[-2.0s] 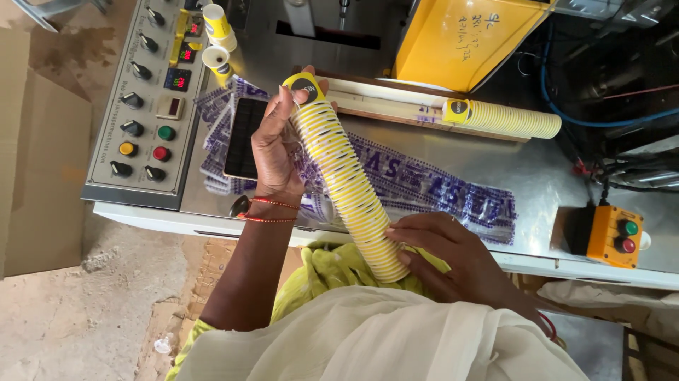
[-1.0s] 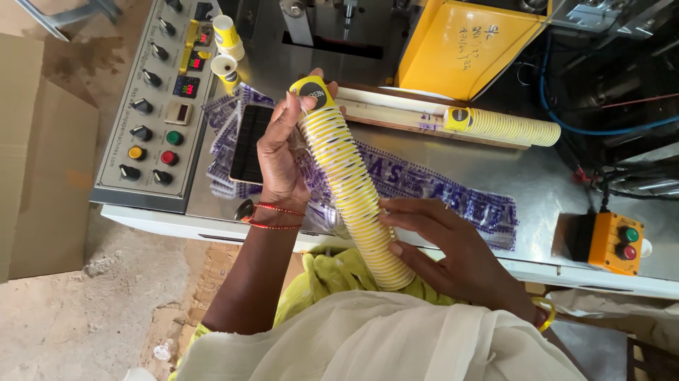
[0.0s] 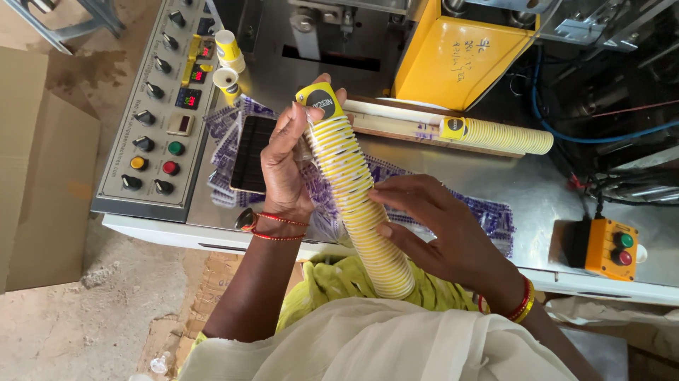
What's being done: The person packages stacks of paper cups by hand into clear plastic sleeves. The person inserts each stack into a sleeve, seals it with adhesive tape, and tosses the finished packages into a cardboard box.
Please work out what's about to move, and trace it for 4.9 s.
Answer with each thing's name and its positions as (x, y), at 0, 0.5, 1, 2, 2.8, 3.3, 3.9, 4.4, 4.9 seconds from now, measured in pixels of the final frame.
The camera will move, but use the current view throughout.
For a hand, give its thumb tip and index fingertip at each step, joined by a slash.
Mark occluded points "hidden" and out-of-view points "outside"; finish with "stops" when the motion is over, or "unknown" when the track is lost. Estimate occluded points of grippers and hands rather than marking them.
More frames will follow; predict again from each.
stack of yellow paper cups: (353, 193) (355, 191) (358, 197) (365, 208) (397, 198) (381, 188) (434, 214) (423, 188) (405, 203)
clear plastic sleeve with purple print: (321, 199) (321, 197) (322, 203) (323, 212) (349, 138) (378, 167) (439, 223) (423, 188) (416, 186)
left hand: (292, 109)/(317, 117) (294, 106)/(322, 114) (298, 114)/(331, 112) (308, 126)/(336, 143) (351, 56)/(357, 48) (398, 238)/(403, 230) (468, 235)/(460, 150) (450, 221)/(392, 117) (372, 191)/(380, 168)
right hand: (381, 234)/(372, 197) (380, 226)/(371, 184) (377, 221)/(372, 175) (378, 202)/(375, 153) (404, 166)/(386, 107) (408, 252)/(397, 220) (445, 205)/(452, 177) (457, 179)/(453, 179) (488, 168)/(481, 150)

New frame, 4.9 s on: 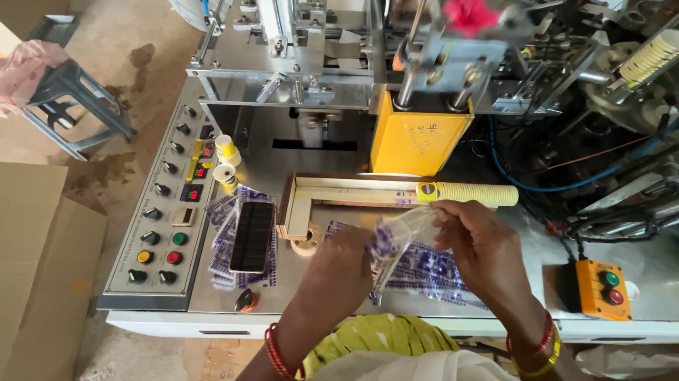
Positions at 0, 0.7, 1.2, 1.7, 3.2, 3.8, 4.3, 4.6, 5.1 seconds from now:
stack of yellow paper cups: (386, 259) hidden hidden hidden outside hidden hidden hidden hidden
clear plastic sleeve with purple print: (393, 243) (418, 272) (402, 258) (397, 261) outside hidden hidden hidden hidden
stack of yellow paper cups: (467, 194) (467, 194) (467, 194) (467, 194) (467, 194) (461, 189) (337, 185) stops
clear plastic sleeve with purple print: hidden hidden hidden hidden hidden (398, 238) (396, 237) (394, 236) (412, 223)
left hand: (357, 252)/(362, 232) (399, 283)/(422, 280) (399, 268)/(398, 252) (395, 265)/(393, 260) outside (327, 257)/(326, 249) (348, 234)/(341, 216) (352, 236)/(349, 225) (374, 242)/(371, 235)
right hand: (446, 221)/(438, 208) (431, 264)/(418, 247) (415, 247)/(402, 242) (411, 269)/(419, 255) (486, 209)/(489, 212) (486, 194)/(509, 182) (406, 252)/(413, 239) (413, 247)/(417, 246) (453, 222)/(453, 214)

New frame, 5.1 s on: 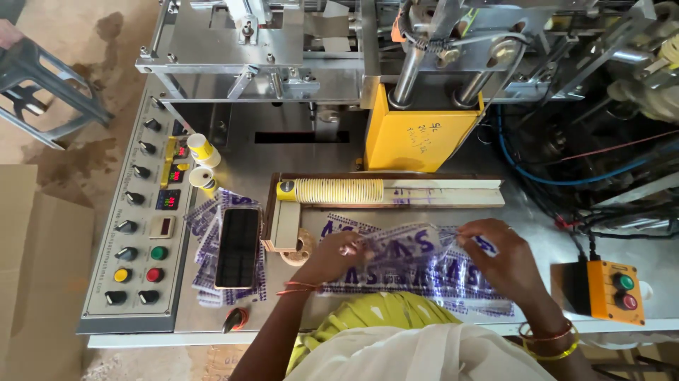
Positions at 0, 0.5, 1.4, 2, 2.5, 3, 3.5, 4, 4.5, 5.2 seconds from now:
clear plastic sleeve with purple print: (414, 243) (399, 262) (399, 279) (382, 251) (400, 265) (400, 270) (376, 252) hidden hidden (383, 257)
short stack of yellow paper cups: (671, 50) (671, 50) (671, 50) (671, 50) (671, 50) (671, 50) (671, 50) outside (582, 100) (441, 189)
left hand: (372, 258)/(369, 248) (375, 249)/(362, 258) (390, 264)/(394, 259) (388, 247)/(373, 223) (388, 245)/(388, 206) (397, 246)/(398, 241) (320, 234)/(322, 237) unknown
right hand: (461, 244)/(462, 233) (423, 256)/(428, 246) (405, 274)/(412, 274) (400, 248)/(400, 220) (410, 244)/(419, 243) (408, 252)/(403, 254) (440, 229)/(438, 227) (676, 19)/outside outside (449, 192)/(441, 191)

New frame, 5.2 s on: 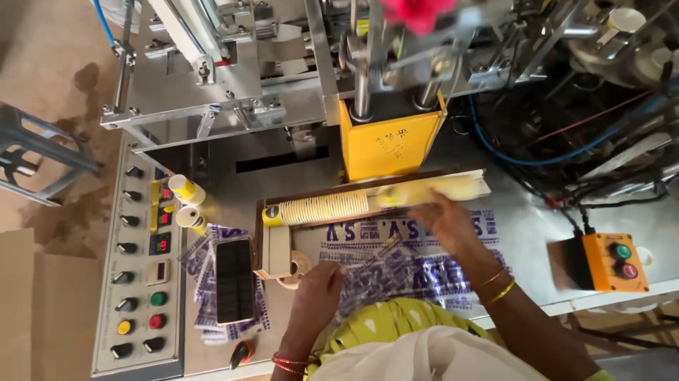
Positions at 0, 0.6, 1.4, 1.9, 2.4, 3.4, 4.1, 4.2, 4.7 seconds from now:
stack of yellow paper cups: (316, 208) (319, 209) (322, 206) (365, 244) (392, 299) (375, 281) (375, 300) (360, 301) (407, 323)
clear plastic sleeve with purple print: (377, 275) (389, 274) (360, 271) (333, 275) (326, 273) (366, 293) (377, 305) (365, 306) (400, 333)
short stack of yellow paper cups: (430, 192) (399, 196) (430, 189) stops
left hand: (343, 271)/(339, 275) (371, 249)/(367, 249) (301, 230)/(295, 239) (312, 241)/(315, 241) (329, 211)/(331, 196) (430, 367)/(435, 337) (348, 334)/(366, 326) (342, 306)/(358, 286) (396, 351)/(397, 336)
right hand: (436, 195)/(429, 194) (417, 202)/(421, 187) (401, 211)/(406, 192) (387, 253)/(379, 228) (369, 288)/(356, 221) (401, 319)/(393, 297) (454, 303)/(439, 286) (443, 332)/(423, 316) (405, 299)/(394, 294)

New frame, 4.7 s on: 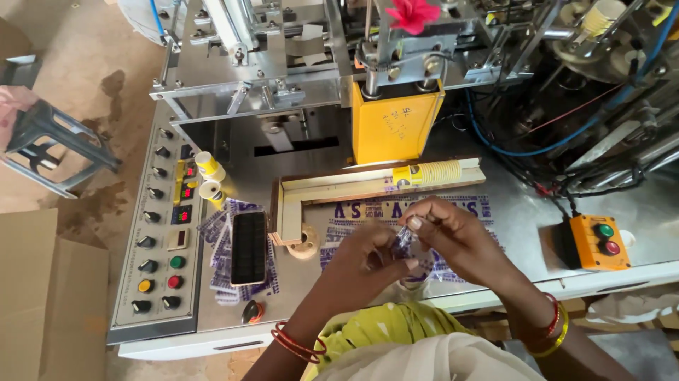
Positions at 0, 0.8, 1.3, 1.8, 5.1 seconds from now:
stack of yellow paper cups: (412, 267) (395, 271) (386, 274) (373, 264) hidden
clear plastic sleeve with purple print: (408, 254) (385, 246) (387, 263) (375, 256) hidden
left hand: (406, 267)/(406, 258) (382, 246)/(383, 236) (377, 244)/(386, 247) (344, 226)/(346, 228) (389, 249)/(392, 235)
right hand: (413, 225)/(403, 225) (393, 252)/(403, 235) (396, 259)/(404, 255) (408, 260)/(421, 273) (462, 247)/(459, 236)

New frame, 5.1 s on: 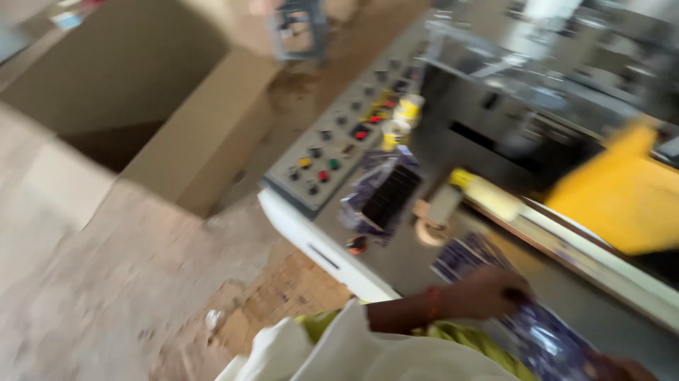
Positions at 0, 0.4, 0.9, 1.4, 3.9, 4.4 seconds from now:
clear plastic sleeve with purple print: (552, 339) (550, 335) (551, 334) (531, 336) hidden (501, 299)
left hand: (518, 309)/(531, 300) (509, 301)/(484, 301) (510, 301)/(491, 302) (541, 325)/(514, 315) unknown
right hand: (589, 372)/(592, 358) (613, 340)/(613, 340) (609, 337)/(613, 332) (559, 329)/(563, 337) outside outside

